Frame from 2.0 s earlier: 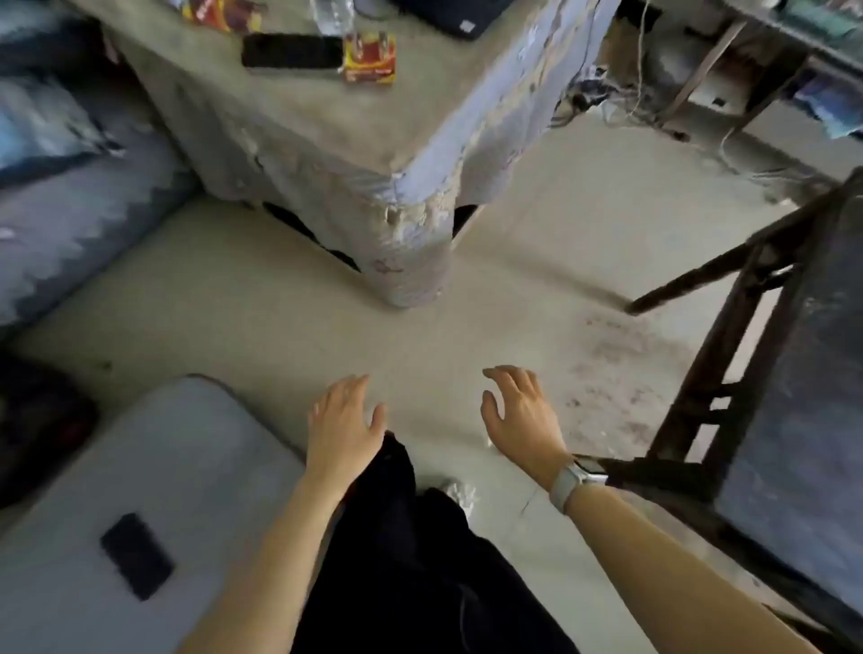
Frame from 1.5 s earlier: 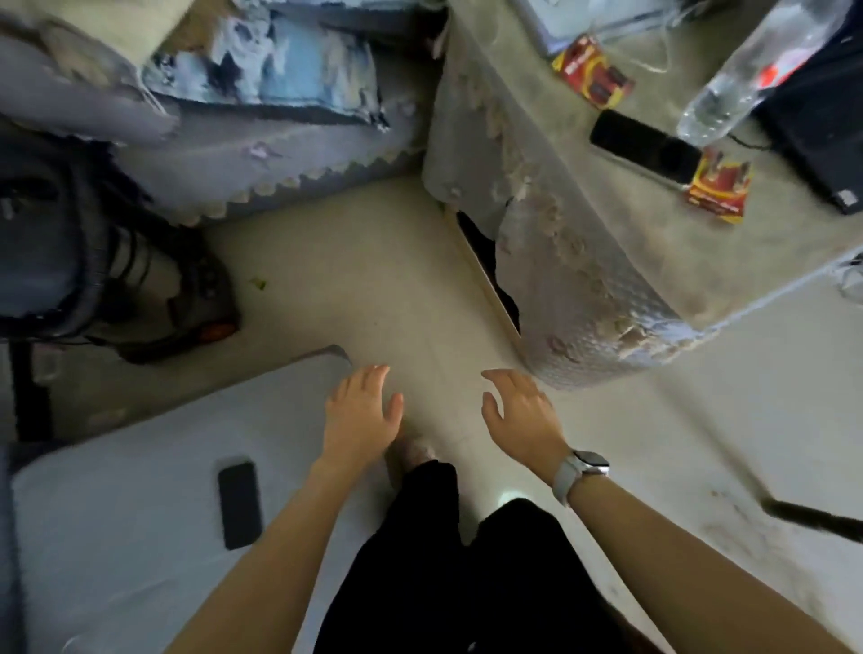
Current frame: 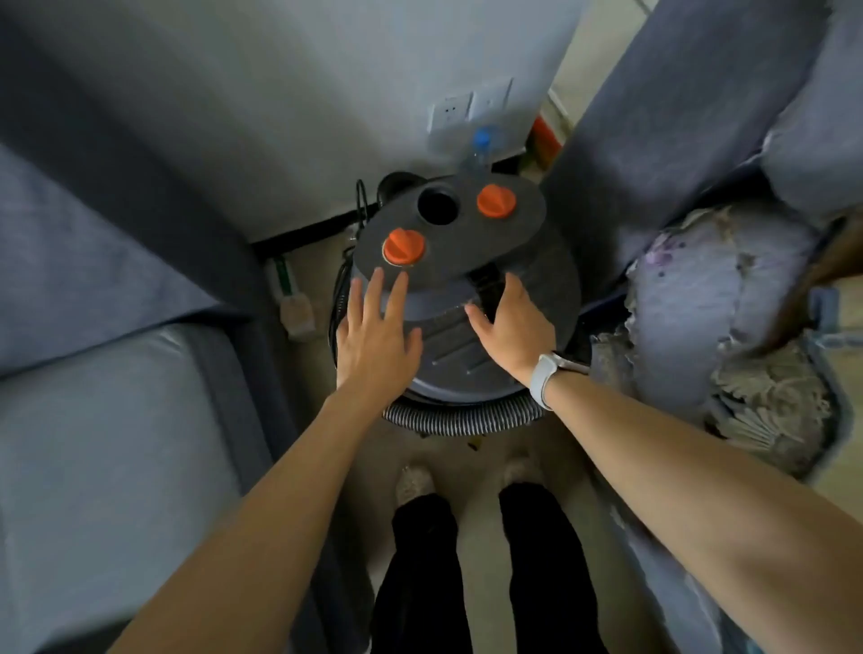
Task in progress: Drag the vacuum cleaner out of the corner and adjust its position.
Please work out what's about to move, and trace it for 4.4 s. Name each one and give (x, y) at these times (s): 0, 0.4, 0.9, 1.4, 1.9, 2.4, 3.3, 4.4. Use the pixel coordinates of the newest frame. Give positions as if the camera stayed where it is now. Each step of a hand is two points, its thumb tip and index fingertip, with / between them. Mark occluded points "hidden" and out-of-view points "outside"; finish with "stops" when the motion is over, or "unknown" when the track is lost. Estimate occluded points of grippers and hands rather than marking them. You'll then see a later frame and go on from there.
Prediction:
grey canister vacuum cleaner with orange knobs: (458, 290) (466, 297) (484, 443) outside outside outside outside outside
left hand: (414, 325)/(396, 269) (424, 336)/(396, 295) (445, 480)/(398, 455) outside outside outside outside outside
right hand: (472, 299)/(510, 269) (470, 305)/(491, 280) (484, 441)/(495, 403) (537, 644)/(514, 591) outside outside outside outside

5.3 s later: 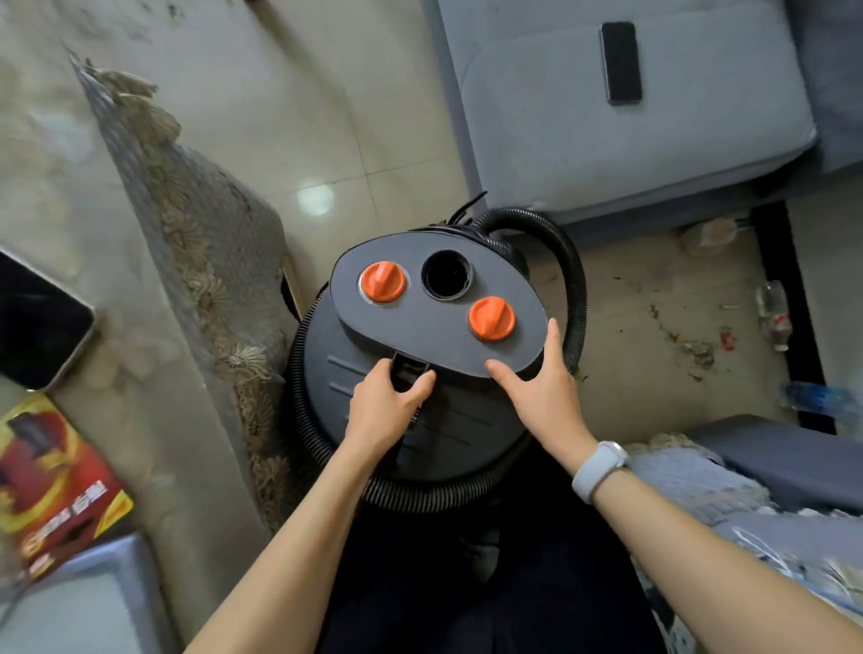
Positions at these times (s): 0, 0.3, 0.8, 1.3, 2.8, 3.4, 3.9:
grey canister vacuum cleaner with orange knobs: (425, 353) (399, 330) (373, 271) (324, 141) outside outside outside
left hand: (430, 369)/(412, 377) (408, 338)/(390, 350) (381, 267)/(367, 283) (337, 125)/(315, 150) outside outside outside
right hand: (489, 360)/(550, 313) (465, 329)/(514, 276) (426, 239)/(450, 190) (384, 103)/(410, 61) outside outside outside

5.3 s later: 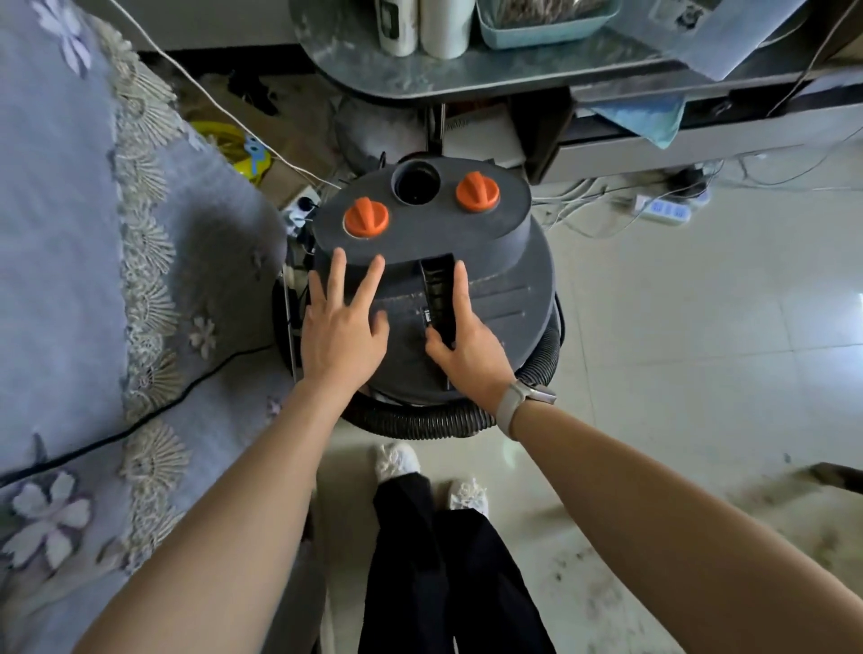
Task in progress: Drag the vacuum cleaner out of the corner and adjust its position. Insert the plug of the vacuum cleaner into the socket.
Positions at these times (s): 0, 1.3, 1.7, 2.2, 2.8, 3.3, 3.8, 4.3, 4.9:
black power cord with plug: (560, 321) (554, 291) (540, 270) (587, 203) (390, 254) (449, 449) (635, 541) (802, 413) outside
left hand: (379, 311)/(375, 256) (514, 225)/(495, 197) (513, 228)/(494, 198) (517, 216)/(500, 186) (358, 264)/(353, 266) (399, 470)/(401, 468) (590, 566)/(601, 573) (749, 439)/(748, 434) outside
right hand: (428, 326)/(464, 257) (563, 299)/(565, 308) (545, 275)/(537, 279) (573, 177)/(562, 176) (437, 238)/(419, 245) (494, 439)/(483, 436) (677, 556)/(664, 530) (855, 392)/(850, 397) outside

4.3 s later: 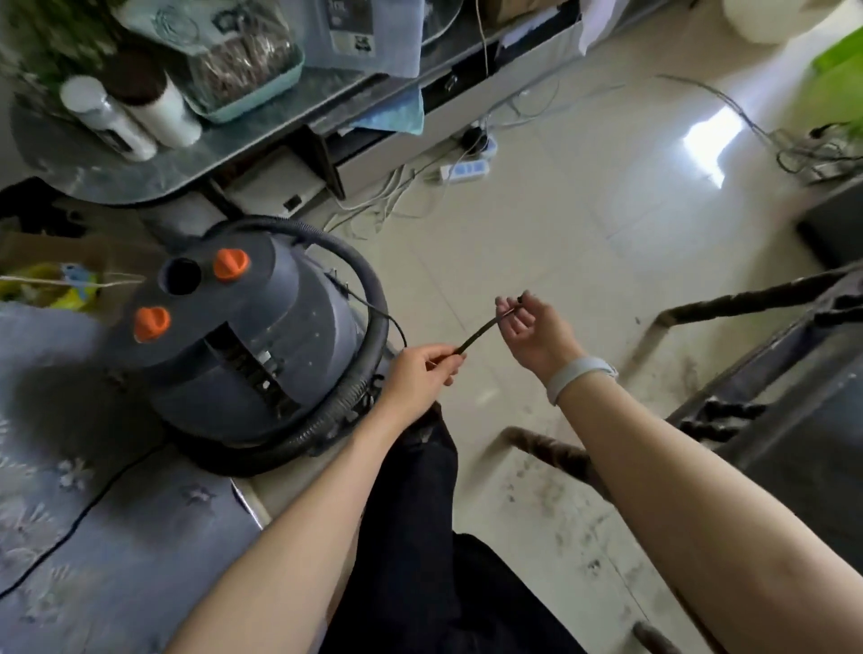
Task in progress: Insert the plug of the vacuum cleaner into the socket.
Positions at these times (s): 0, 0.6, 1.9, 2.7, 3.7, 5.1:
black power cord with plug: (483, 330) (538, 144) (511, 202) (511, 207) (490, 329) (490, 329)
black ribbed vacuum hose with orange-collared nozzle: (353, 384) (353, 384) (353, 384) (353, 384) (353, 384) (234, 259)
left hand: (457, 363)/(462, 359) (500, 152)/(500, 153) (471, 190)/(458, 178) (465, 196)/(449, 177) (448, 190)/(432, 182) (216, 292)/(201, 323)
right hand: (520, 298)/(512, 304) (551, 92)/(545, 102) (478, 162)/(476, 167) (476, 171)/(474, 172) (456, 159)/(445, 153) (203, 224)/(184, 229)

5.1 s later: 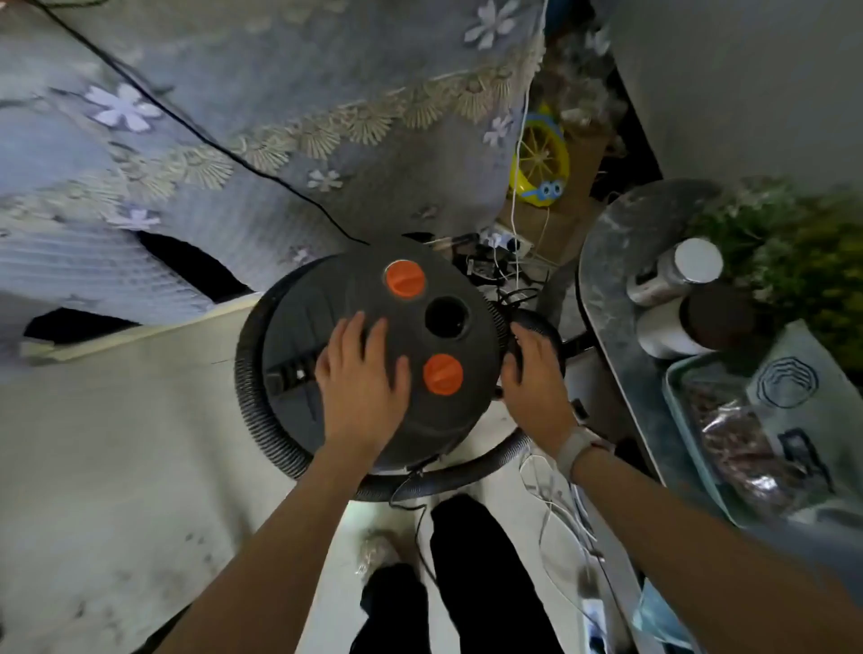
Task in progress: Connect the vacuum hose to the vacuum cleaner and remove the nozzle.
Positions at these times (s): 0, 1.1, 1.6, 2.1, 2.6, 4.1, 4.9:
black ribbed vacuum hose with orange-collared nozzle: (519, 337) (488, 333) (493, 321) (497, 322) (491, 338) (405, 399) (419, 467)
left hand: (403, 358)/(383, 330) (473, 312)/(460, 284) (469, 317)/(460, 283) (494, 297)/(509, 263) (492, 309)/(501, 288) (336, 458)/(329, 415) (330, 599)/(314, 542)
right hand: (507, 353)/(512, 328) (494, 336)/(500, 312) (496, 320)/(505, 309) (500, 317)/(507, 305) (502, 339)/(511, 309) (385, 439)/(391, 366) (385, 455)/(396, 447)

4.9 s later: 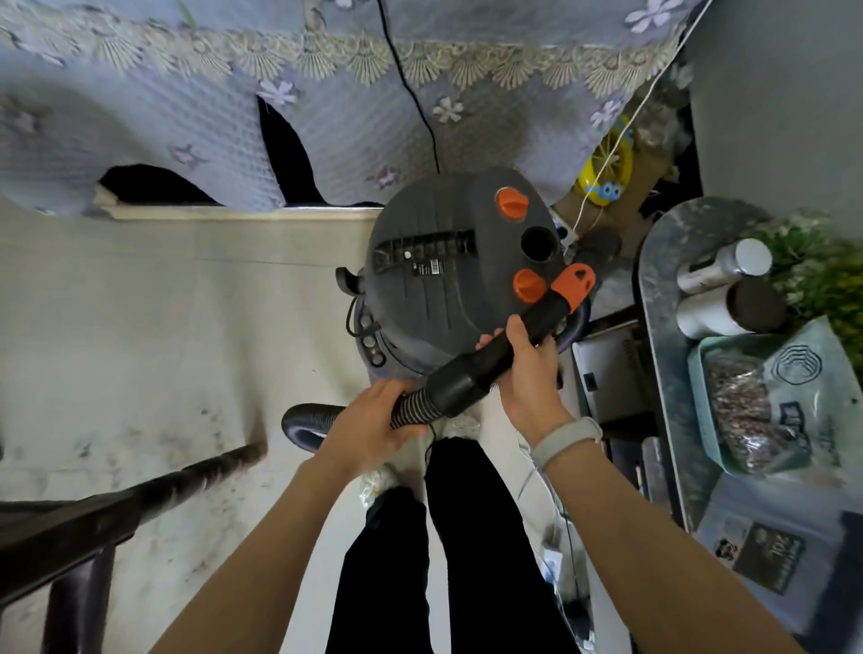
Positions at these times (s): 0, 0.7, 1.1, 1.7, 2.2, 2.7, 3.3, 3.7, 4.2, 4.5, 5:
grey canister vacuum cleaner with orange knobs: (458, 270) (458, 270) (464, 269) (461, 270) (460, 275) (412, 273) (387, 281) (394, 314) (395, 310) (378, 291) (372, 288)
black ribbed vacuum hose with orange-collared nozzle: (472, 375) (340, 422) (336, 447) (377, 402) (355, 389) (321, 368) (314, 345) (328, 383) (325, 370) (298, 348) (310, 349)
left hand: (426, 423)/(414, 383) (321, 352)/(326, 355) (334, 361)/(338, 366) (372, 324)/(371, 327) (345, 305)/(343, 309) (307, 284)/(304, 286) (319, 300)/(305, 294) (327, 336)/(304, 336) (327, 333)/(300, 329) (301, 316)/(274, 312) (319, 312)/(272, 313)
right hand: (508, 317)/(511, 316) (341, 450)/(344, 424) (461, 334)/(495, 285) (448, 263)/(452, 224) (436, 266)/(443, 235) (354, 237)/(376, 217) (397, 269)/(390, 220) (387, 295)/(397, 254) (347, 262)/(369, 248) (327, 236)/(353, 225) (352, 269)/(375, 240)

